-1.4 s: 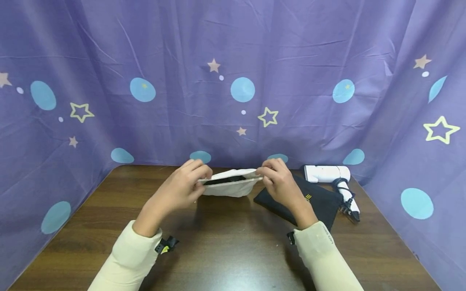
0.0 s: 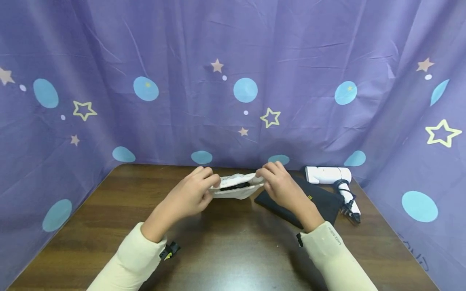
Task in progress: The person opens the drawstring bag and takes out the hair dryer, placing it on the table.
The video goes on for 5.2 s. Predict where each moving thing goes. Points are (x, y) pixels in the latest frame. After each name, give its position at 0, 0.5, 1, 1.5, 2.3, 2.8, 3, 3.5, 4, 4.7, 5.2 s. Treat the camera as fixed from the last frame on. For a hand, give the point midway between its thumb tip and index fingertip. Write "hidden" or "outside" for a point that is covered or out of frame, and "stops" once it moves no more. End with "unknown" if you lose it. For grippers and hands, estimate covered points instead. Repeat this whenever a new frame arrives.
white drawstring bag: (236, 186) (234, 185) (232, 185) (230, 190) (230, 194) (230, 195) (230, 194) (231, 193) (230, 191) stops
dark teal hair dryer: (237, 186) hidden hidden hidden hidden hidden hidden (251, 216) (251, 216) (241, 208) hidden
left hand: (205, 189) (213, 198) (219, 203) (219, 214) (222, 220) (223, 228) (226, 226) (226, 221) (224, 217) (219, 207) (217, 206)
right hand: (257, 177) (259, 185) (257, 192) (255, 200) (256, 215) (259, 217) (258, 224) (261, 213) (246, 206) (235, 204) (235, 200)

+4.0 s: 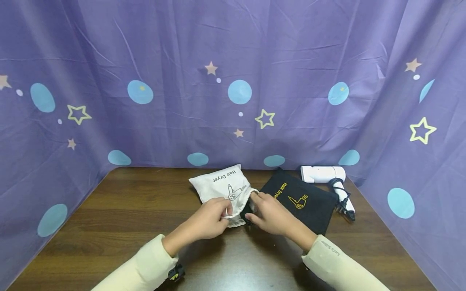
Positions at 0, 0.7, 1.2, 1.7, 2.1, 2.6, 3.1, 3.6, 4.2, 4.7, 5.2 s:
white drawstring bag: (226, 192) (226, 190) (225, 189) (226, 190) (223, 193) (224, 194) (219, 195) (215, 195) (213, 197) (213, 197) (209, 198)
dark teal hair dryer: (246, 212) (237, 208) hidden hidden hidden hidden (239, 201) stops
left hand: (220, 218) (215, 209) (214, 207) (213, 204) (197, 189) (195, 181) (187, 182) (183, 186) (178, 190) (180, 191) (171, 192)
right hand: (243, 207) (231, 204) (232, 201) (235, 203) (237, 203) (237, 203) (237, 203) (238, 204) (238, 208) (239, 208) (242, 210)

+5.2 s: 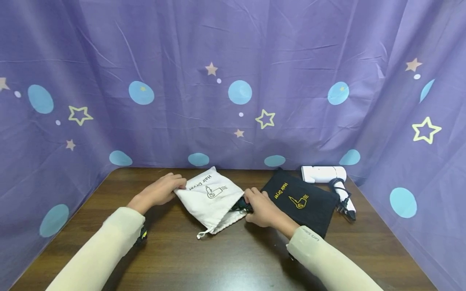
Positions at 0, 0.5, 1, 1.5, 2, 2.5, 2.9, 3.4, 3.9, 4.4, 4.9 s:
white drawstring bag: (210, 198) (212, 199) (212, 199) (212, 199) (213, 200) (216, 203) (218, 203) (217, 203) (213, 205) (216, 205) (211, 205)
dark teal hair dryer: (241, 205) (243, 206) (246, 205) (250, 207) (250, 207) (251, 208) (251, 208) (250, 206) (247, 203) stops
left hand: (172, 192) (175, 191) (175, 194) (171, 193) (198, 183) (215, 178) (218, 181) (215, 181) (209, 180) (215, 183) (207, 182)
right hand: (242, 210) (243, 210) (246, 209) (251, 210) (250, 210) (249, 210) (249, 209) (249, 208) (252, 207) stops

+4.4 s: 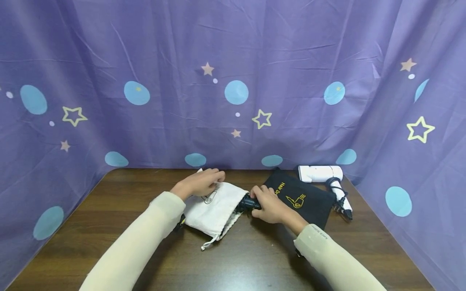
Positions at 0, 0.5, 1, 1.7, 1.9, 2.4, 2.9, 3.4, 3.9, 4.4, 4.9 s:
white drawstring bag: (213, 206) (208, 206) (204, 207) (206, 207) (204, 207) (198, 209) (195, 210) (191, 212) (189, 214) (189, 220) (185, 206)
dark teal hair dryer: (245, 204) (242, 202) (241, 202) (240, 200) (239, 200) (237, 199) stops
left hand: (212, 184) (204, 183) (205, 183) (216, 184) (213, 184) (204, 183) (206, 185) (200, 185) (198, 186) (207, 204) (206, 228)

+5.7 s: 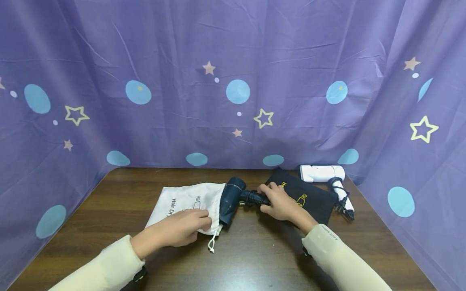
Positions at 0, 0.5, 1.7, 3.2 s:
white drawstring bag: (183, 205) (180, 210) (176, 215) (177, 216)
dark teal hair dryer: (237, 196) (240, 195) (225, 171) (219, 174)
left hand: (193, 230) (182, 238) (168, 248) (166, 251)
right hand: (254, 200) (260, 198) (239, 179) (229, 183)

